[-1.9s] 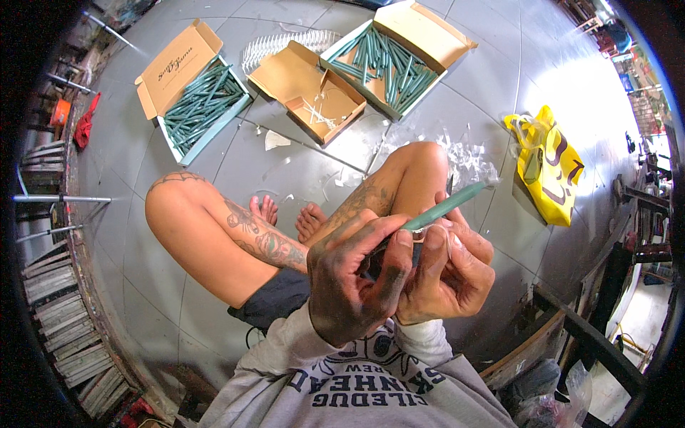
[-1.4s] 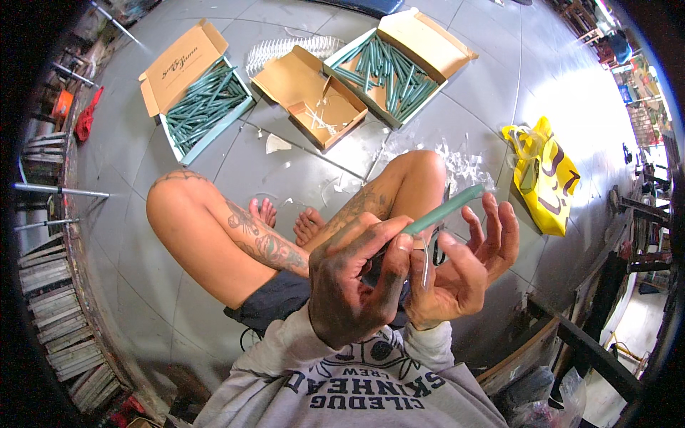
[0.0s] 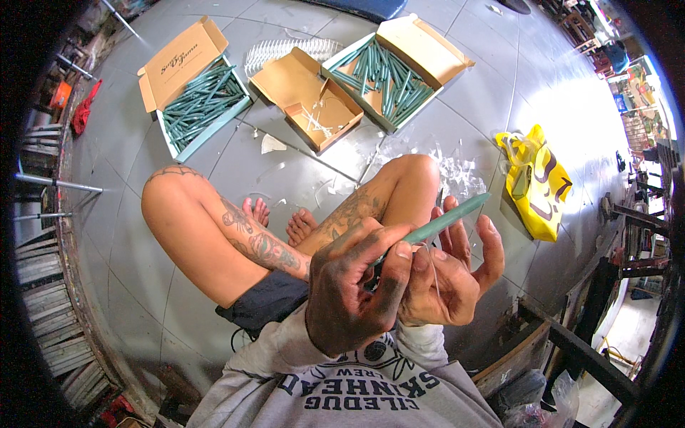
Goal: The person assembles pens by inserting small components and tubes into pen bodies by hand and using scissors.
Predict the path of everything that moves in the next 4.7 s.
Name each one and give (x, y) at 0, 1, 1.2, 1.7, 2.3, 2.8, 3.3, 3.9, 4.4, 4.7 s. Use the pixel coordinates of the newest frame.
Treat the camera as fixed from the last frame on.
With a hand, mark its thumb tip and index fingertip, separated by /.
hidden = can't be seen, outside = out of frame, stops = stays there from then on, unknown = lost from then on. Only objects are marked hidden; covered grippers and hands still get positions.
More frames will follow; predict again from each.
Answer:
green pen barrel: (437, 226) (402, 209) (415, 215) (423, 230) (358, 207) (384, 212) (376, 203) (409, 215) (426, 220) (427, 235)
large black scissors: hidden hidden hidden (449, 220) (449, 220) (449, 220) (446, 234) (545, 207) (548, 190) (560, 198)
thin clear plastic tube: (435, 272) (453, 254) (453, 252) (445, 256) (387, 223) (415, 226) (415, 216) (449, 228) (459, 234) (445, 246)
left hand: (405, 247)/(406, 232) (405, 252)/(401, 232) (410, 255)/(405, 241) (408, 257)/(400, 244) (367, 229)/(360, 231) (390, 234)/(390, 233) (387, 231)/(385, 227) (418, 240)/(415, 234) (424, 245)/(421, 213) (421, 250)/(418, 239)
right hand: (408, 245)/(432, 252) (440, 256)/(447, 250) (439, 258)/(444, 252) (421, 265)/(429, 244) (423, 259)/(435, 252) (419, 258)/(435, 249) (430, 259)/(439, 247) (452, 247)/(492, 223) (460, 235)/(498, 210) (457, 240)/(501, 215)

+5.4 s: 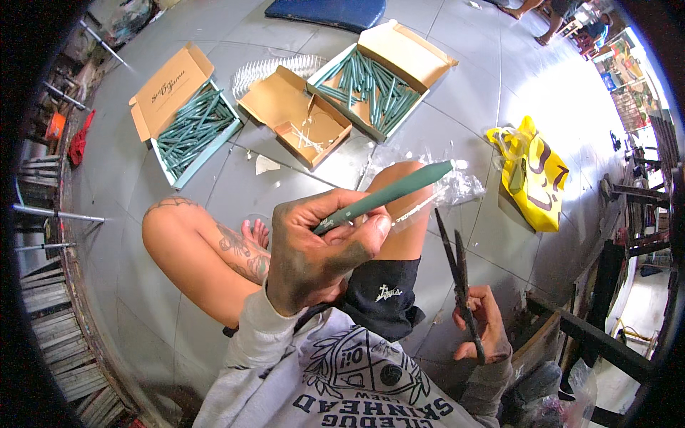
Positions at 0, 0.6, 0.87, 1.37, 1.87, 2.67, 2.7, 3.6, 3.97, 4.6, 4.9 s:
green pen barrel: (383, 197) (415, 213) (416, 211) (419, 214) (423, 220) (370, 239) (372, 241) (379, 270) (378, 274) (337, 230) (355, 247)
large black scissors: (461, 287) (447, 296) (451, 297) (450, 293) (448, 290) (388, 278) stops
thin clear plastic tube: (415, 210) (443, 217) (453, 224) hidden hidden hidden hidden hidden hidden hidden hidden
small metal pen part: hidden hidden hidden hidden hidden hidden hidden hidden hidden (396, 270) (388, 288)
left hand: (386, 226)/(386, 214) (416, 238)/(412, 229) (415, 242)/(412, 232) (417, 242)/(414, 233) (425, 243)/(423, 237) (379, 256)/(376, 258) (379, 259)/(377, 261) (380, 283)/(377, 269) (377, 287)/(374, 272) (346, 249)/(339, 237) (361, 278)/(365, 273)
right hand: (459, 360)/(465, 296) (434, 361)/(442, 297) (432, 358)/(443, 300) (430, 355)/(445, 300) (425, 351)/(443, 306) (400, 305)/(406, 290) (404, 299)/(412, 284) (397, 289)/(402, 279) (394, 289)/(401, 282) (399, 277)/(402, 272) (390, 294)/(405, 288)

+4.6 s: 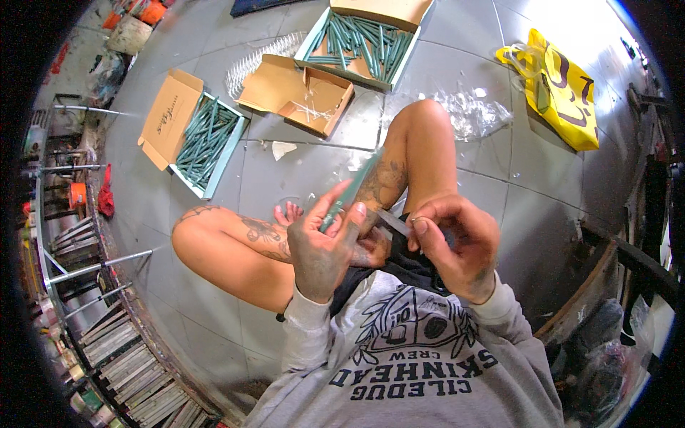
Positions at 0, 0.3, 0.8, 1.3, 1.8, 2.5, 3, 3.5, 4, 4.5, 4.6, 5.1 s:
green pen barrel: (351, 190) (364, 205) (380, 212) (366, 221) (384, 222) (368, 173) (374, 173) stops
small metal pen part: (418, 220) (410, 242) (405, 239) (401, 236) (405, 236) (367, 218) stops
left hand: (363, 209)/(356, 198) (377, 237)/(382, 231) (401, 244)/(395, 235) (383, 243)/(377, 230) (395, 245)/(387, 222) (349, 227)/(375, 204) (348, 224)/(378, 215) (346, 222)/(374, 212) (350, 224)/(377, 219) (351, 222)/(370, 209) (349, 221)/(378, 210) (350, 224)/(366, 203)
right hand: (423, 228)/(425, 222) (415, 249)/(427, 239) (446, 242)/(434, 236) (428, 231)/(431, 217) (421, 238)/(424, 229) (387, 218)/(382, 211) stops

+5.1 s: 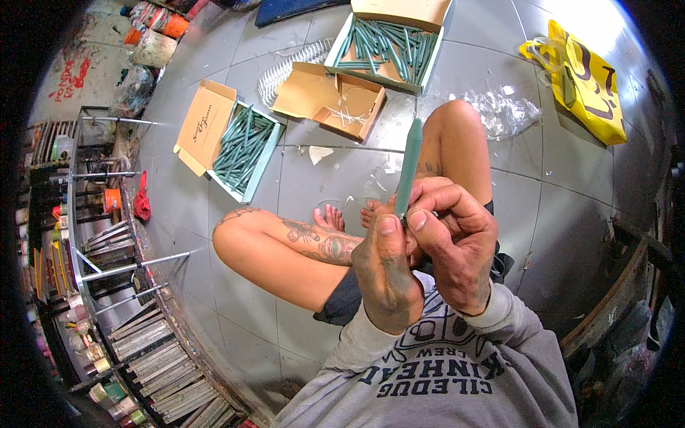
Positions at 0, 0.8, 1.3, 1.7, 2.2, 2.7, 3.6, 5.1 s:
small metal pen part: (404, 218) (405, 217) (411, 215) (416, 213) (422, 211) hidden hidden hidden
left hand: (385, 222)/(400, 203) (384, 218)/(406, 196) (386, 217)/(411, 224) (380, 223)/(402, 206) (382, 220)/(411, 211) (389, 219)/(403, 191) (383, 219)/(411, 203) (381, 218)/(403, 216)
right hand: (417, 217)/(416, 211) (419, 215)/(417, 211) (417, 218)/(418, 216) (412, 224)/(416, 217) (418, 221)/(419, 202) (420, 213)/(410, 198) (417, 217)/(419, 197) (411, 225)/(417, 209)

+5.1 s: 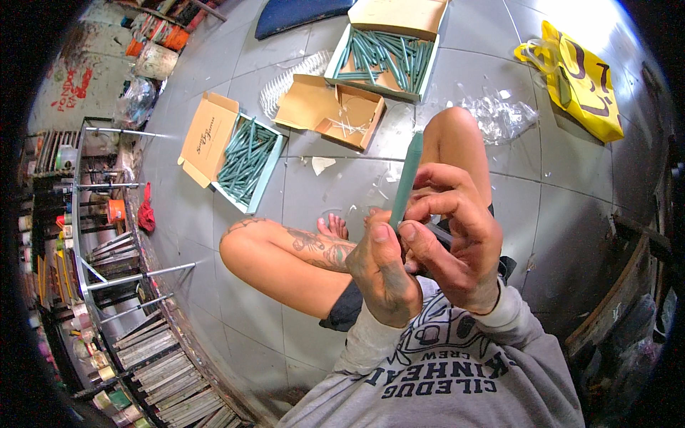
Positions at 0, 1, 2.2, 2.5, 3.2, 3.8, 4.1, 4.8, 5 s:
green pen barrel: (406, 183) (410, 177) (392, 204) (377, 208) (370, 211) (388, 182) (396, 181) (385, 181) (387, 180)
small metal pen part: hidden hidden (432, 242) (428, 239) (419, 232) (396, 231) (393, 227) (386, 222) (386, 221)
left hand: (383, 224)/(404, 222) (380, 219)/(411, 229) (418, 240)/(410, 233) (411, 236)/(407, 233) (403, 232)/(401, 232) (369, 236)/(389, 220) (377, 236)/(378, 208) (361, 231)/(369, 204) (363, 230)/(374, 205)
right hand: (411, 230)/(416, 215) (414, 223)/(422, 206) (443, 242)/(454, 250) (449, 235)/(457, 217) (431, 237)/(433, 228) (411, 230)/(407, 222) (405, 230)/(404, 219) (396, 225)/(398, 216) (397, 224)/(398, 214)

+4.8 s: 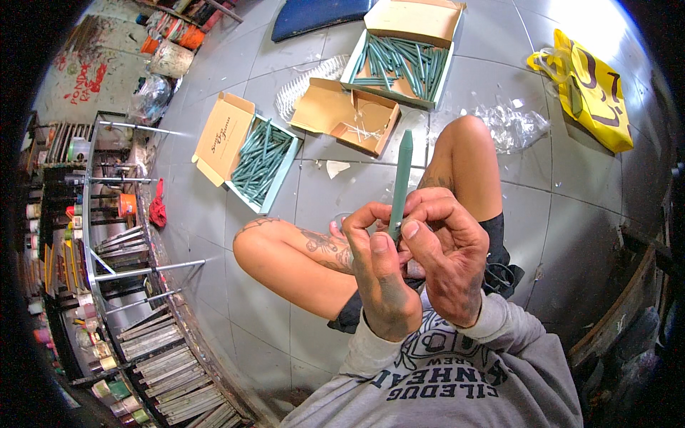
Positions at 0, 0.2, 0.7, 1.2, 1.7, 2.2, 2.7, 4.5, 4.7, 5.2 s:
green pen barrel: (400, 186) (402, 186) (403, 183) (407, 182) (402, 182) (407, 178) (422, 186) (399, 191) (413, 187) (424, 186)
small metal pen part: (399, 226) (400, 225) (401, 225) hidden hidden hidden hidden (418, 223) (409, 228) (410, 229)
left hand: (376, 233)/(384, 208) (378, 233)/(388, 209) (380, 232)/(385, 210) (389, 227)/(391, 211) (382, 227)/(386, 212) (386, 225)/(391, 210) (400, 228)/(405, 219) (392, 233)/(387, 210) (385, 234)/(388, 213) (393, 233)/(386, 218)
right hand: (409, 229)/(411, 220) (410, 228)/(411, 219) (411, 229)/(412, 219) (413, 229)/(417, 218) (410, 229)/(414, 218) (412, 225)/(417, 217) (432, 217)/(426, 211) (430, 230)/(427, 218) (421, 236)/(420, 225) (422, 235)/(424, 225)

